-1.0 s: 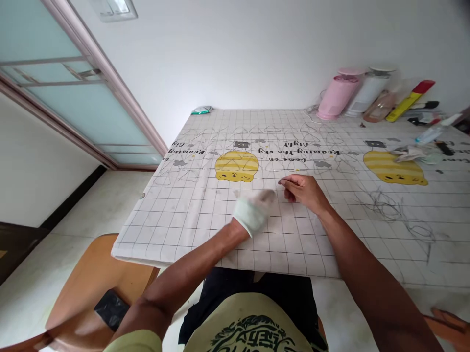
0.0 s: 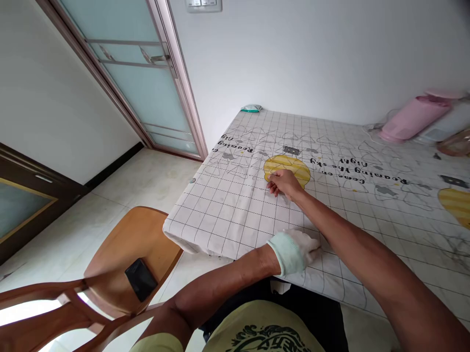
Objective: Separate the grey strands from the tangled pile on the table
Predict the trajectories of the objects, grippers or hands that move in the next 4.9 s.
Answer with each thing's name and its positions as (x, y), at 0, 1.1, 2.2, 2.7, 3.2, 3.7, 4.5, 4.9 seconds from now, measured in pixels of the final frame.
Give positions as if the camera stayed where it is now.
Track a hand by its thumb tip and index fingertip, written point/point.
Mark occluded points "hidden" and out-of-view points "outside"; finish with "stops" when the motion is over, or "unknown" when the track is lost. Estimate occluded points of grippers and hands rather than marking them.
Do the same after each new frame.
small tangle of grey strands: outside outside outside (388, 217) (366, 218) (363, 217) (367, 218) (366, 210)
left hand: (320, 253)/(312, 253) (304, 250)/(300, 240) (340, 233)/(332, 235) (374, 209)/(362, 198) (357, 210)/(361, 213) (352, 206)/(355, 209) (353, 205)/(354, 209) (348, 196)/(352, 200)
right hand: (264, 176)/(269, 179) outside/(465, 296) outside (415, 209)/(409, 208) (383, 209)/(380, 209) (378, 211)/(376, 212) (390, 224)/(387, 235) (384, 214)/(383, 228)

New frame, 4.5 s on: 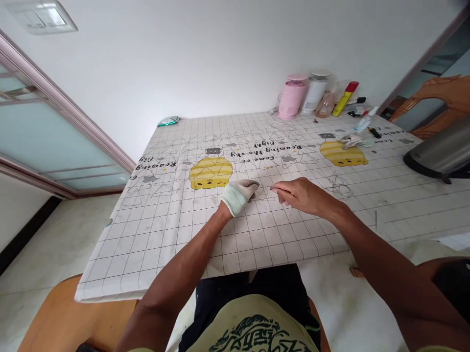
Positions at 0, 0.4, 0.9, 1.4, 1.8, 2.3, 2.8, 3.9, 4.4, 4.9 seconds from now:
small tangle of grey strands: (265, 192) (261, 186) (261, 189) (269, 187) (261, 189) (263, 185) (262, 187) (253, 185) (254, 188) (257, 190)
left hand: (256, 185)/(260, 187) (248, 180)/(253, 181) (256, 184)/(259, 187) (263, 194)/(261, 192) (247, 178)/(249, 173) (250, 181)/(255, 179) (254, 184)/(258, 180) (244, 176)/(251, 178) (243, 177)/(248, 175) (249, 181)/(250, 185)
right hand: (274, 191)/(278, 199) (269, 185)/(275, 195) (266, 181)/(268, 190) (278, 170)/(278, 179) (271, 180)/(281, 189) (289, 153)/(282, 152) (270, 173)/(263, 173) (259, 174)/(251, 172) (259, 176)/(259, 183) (261, 175)/(264, 181)

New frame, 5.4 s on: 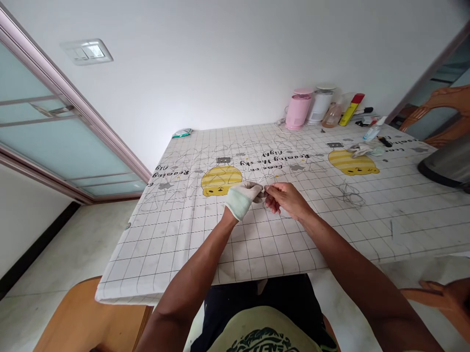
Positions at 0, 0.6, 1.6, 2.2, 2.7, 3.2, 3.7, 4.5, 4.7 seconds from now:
left hand: (261, 188)/(264, 195) (257, 198)/(258, 202) (249, 175)/(252, 178) (257, 190)/(262, 189) (257, 196)/(264, 192) (257, 194)/(264, 191) (256, 193)/(262, 190) (242, 174)/(240, 170) (245, 176)/(247, 180)
right hand: (263, 186)/(266, 197) (265, 189)/(263, 197) (273, 184)/(271, 191) (267, 191)/(271, 201) (265, 191)/(267, 198) (263, 187)/(265, 198) (265, 186)/(266, 192) (259, 190)/(260, 198) (259, 191)/(259, 199)

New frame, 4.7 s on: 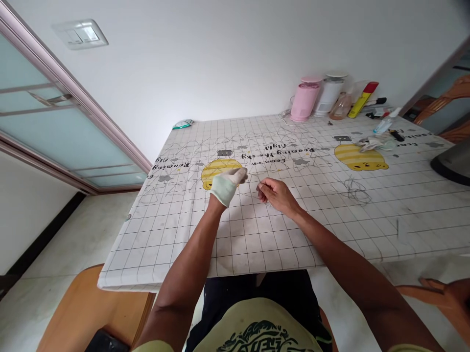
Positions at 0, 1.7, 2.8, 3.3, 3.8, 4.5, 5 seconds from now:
small tangle of grey strands: (256, 193) (265, 188) (257, 190) (256, 187) (258, 191) (263, 188) (264, 190)
right hand: (259, 185)/(259, 193) (272, 180)/(268, 180) (258, 182)/(261, 191) (258, 180)/(258, 185) (257, 181)/(258, 187) (271, 167)/(268, 173) (271, 170)/(269, 176)

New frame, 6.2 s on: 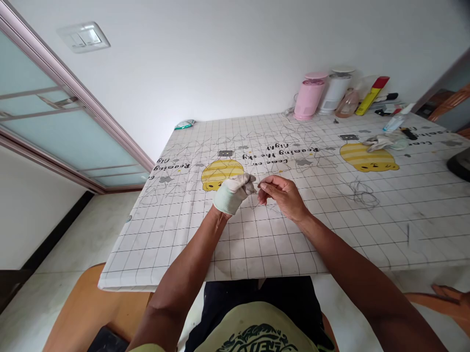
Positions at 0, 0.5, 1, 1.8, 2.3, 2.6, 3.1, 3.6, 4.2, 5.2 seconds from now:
small tangle of grey strands: (262, 195) (270, 196) (271, 200) hidden hidden hidden (281, 205) (281, 205) (273, 203) (270, 199)
left hand: (250, 174)/(253, 180) (247, 170)/(252, 173) (247, 173)/(251, 170) (211, 215)/(218, 213) (203, 237)/(209, 230) (203, 240)/(210, 232) (203, 240)/(209, 232) (215, 224)/(219, 220) (259, 215)/(263, 209) (261, 209)/(265, 199)
right hand: (263, 183)/(261, 189) (270, 176)/(269, 180) (270, 178)/(269, 181) (237, 201)/(241, 206) (231, 186)/(232, 188) (219, 186)/(221, 188) (244, 176)/(248, 180) (283, 197)/(286, 201) (278, 193)/(279, 196) (279, 203)/(268, 197)

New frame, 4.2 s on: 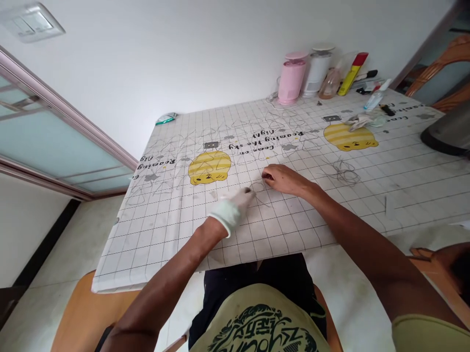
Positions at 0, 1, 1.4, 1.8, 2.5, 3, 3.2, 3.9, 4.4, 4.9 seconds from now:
small tangle of grey strands: (261, 190) (258, 187) (254, 188) (257, 188) (253, 187) (252, 186) (250, 186) (254, 187) (251, 189) (249, 192)
left hand: (248, 203)/(252, 197) (250, 197)/(253, 187) (243, 195)/(249, 183) (250, 185)/(251, 180) (249, 185)/(251, 193) (246, 181)/(251, 188) (245, 179)/(251, 184) (247, 183)/(251, 186) (246, 181)/(249, 186) (246, 188)/(245, 193)
right hand: (265, 179)/(266, 182) (267, 189)/(255, 184) (259, 191)/(256, 193) (260, 179)/(263, 186) (256, 177)/(252, 182) (254, 181)/(248, 183) (254, 179)/(249, 174) (259, 178)/(254, 177) (253, 189)/(252, 188) (252, 191)/(259, 192)

